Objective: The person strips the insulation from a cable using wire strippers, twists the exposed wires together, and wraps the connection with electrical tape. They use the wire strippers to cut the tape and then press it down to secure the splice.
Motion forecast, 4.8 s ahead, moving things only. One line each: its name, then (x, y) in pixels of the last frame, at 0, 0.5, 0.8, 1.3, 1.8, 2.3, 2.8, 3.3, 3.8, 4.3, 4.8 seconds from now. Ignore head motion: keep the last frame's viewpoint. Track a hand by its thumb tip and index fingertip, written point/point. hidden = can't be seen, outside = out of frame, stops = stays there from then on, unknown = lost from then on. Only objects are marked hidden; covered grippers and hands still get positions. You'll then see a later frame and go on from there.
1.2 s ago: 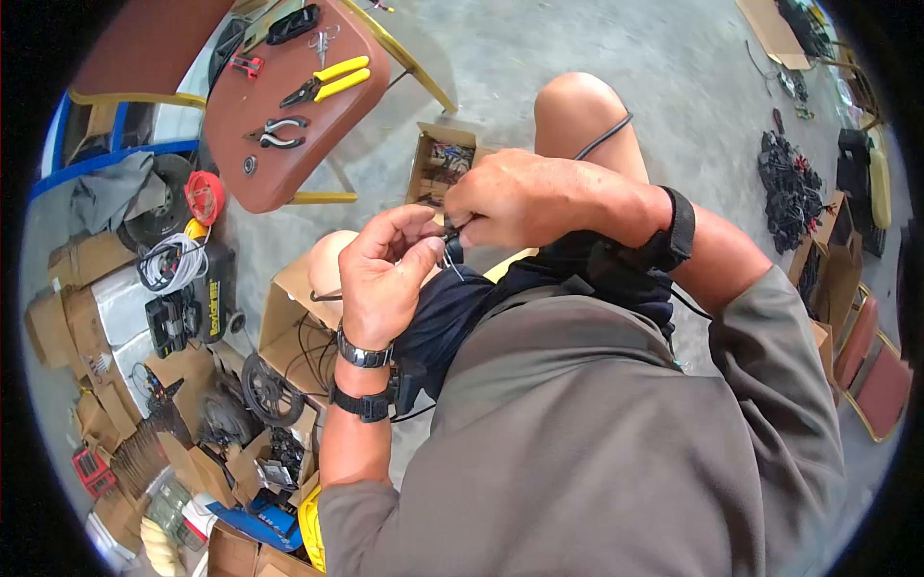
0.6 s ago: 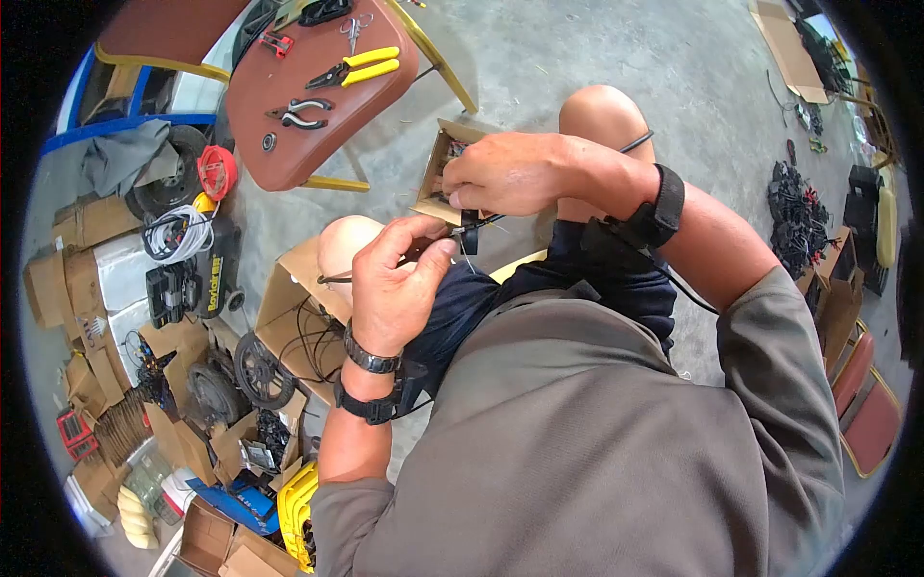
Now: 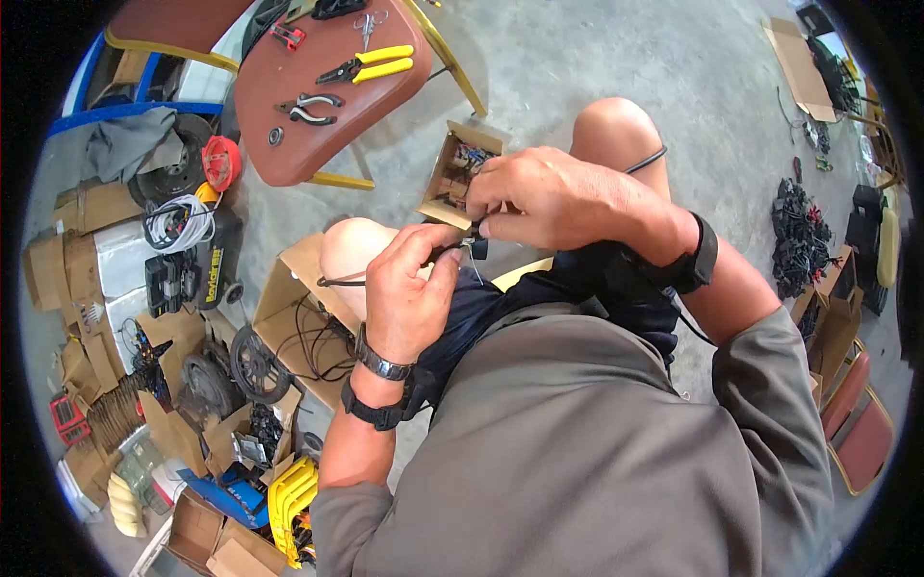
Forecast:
roll of black electrical tape: (478, 245) (477, 245) (476, 245) (474, 245) (479, 240) (451, 212) (441, 193) (454, 223) (489, 246) (487, 262) (479, 269)
left hand: (453, 255)/(452, 234) (447, 250)/(439, 206) (446, 253)/(426, 199) (447, 252)/(444, 222) (458, 245)/(463, 232) (455, 245)/(458, 236) (447, 235)/(452, 230) (448, 222)/(446, 189) (455, 223)/(461, 198) stops
right hand: (492, 228)/(489, 219) (471, 238)/(482, 226) (473, 234)/(480, 227) (471, 216)/(478, 217) (467, 212)/(479, 214) (452, 213)/(443, 193) (445, 192)/(434, 167) (481, 249)/(445, 171) (508, 288)/(489, 220) (505, 294)/(489, 246) (511, 301)/(473, 252)

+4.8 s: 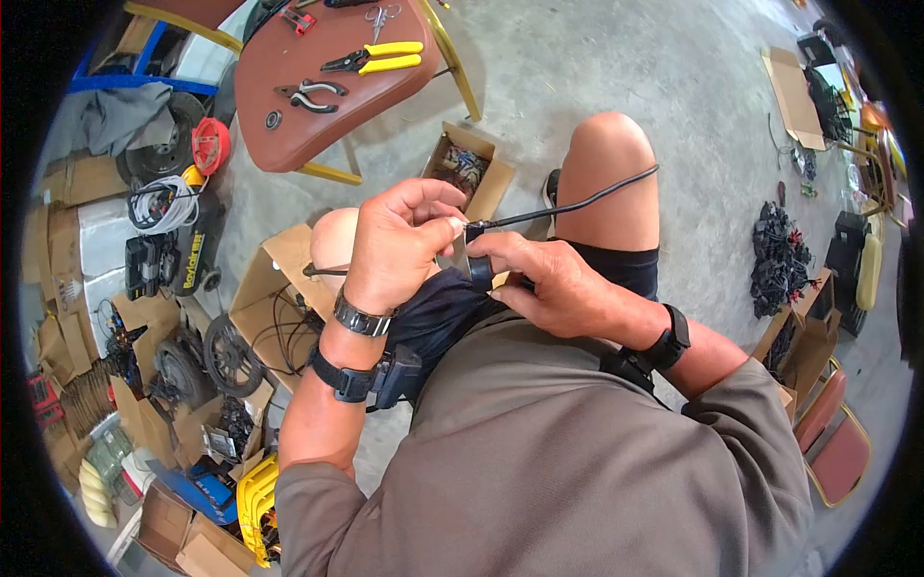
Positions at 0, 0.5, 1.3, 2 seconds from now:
roll of black electrical tape: (475, 267) (478, 262) (482, 256) (485, 208)
left hand: (454, 221)/(461, 197) (469, 235)/(467, 208) (476, 238)/(475, 207) (470, 233)/(471, 210)
right hand: (504, 300)/(472, 249) (506, 298)/(463, 256) (511, 308)/(498, 289) (513, 262)/(486, 227)

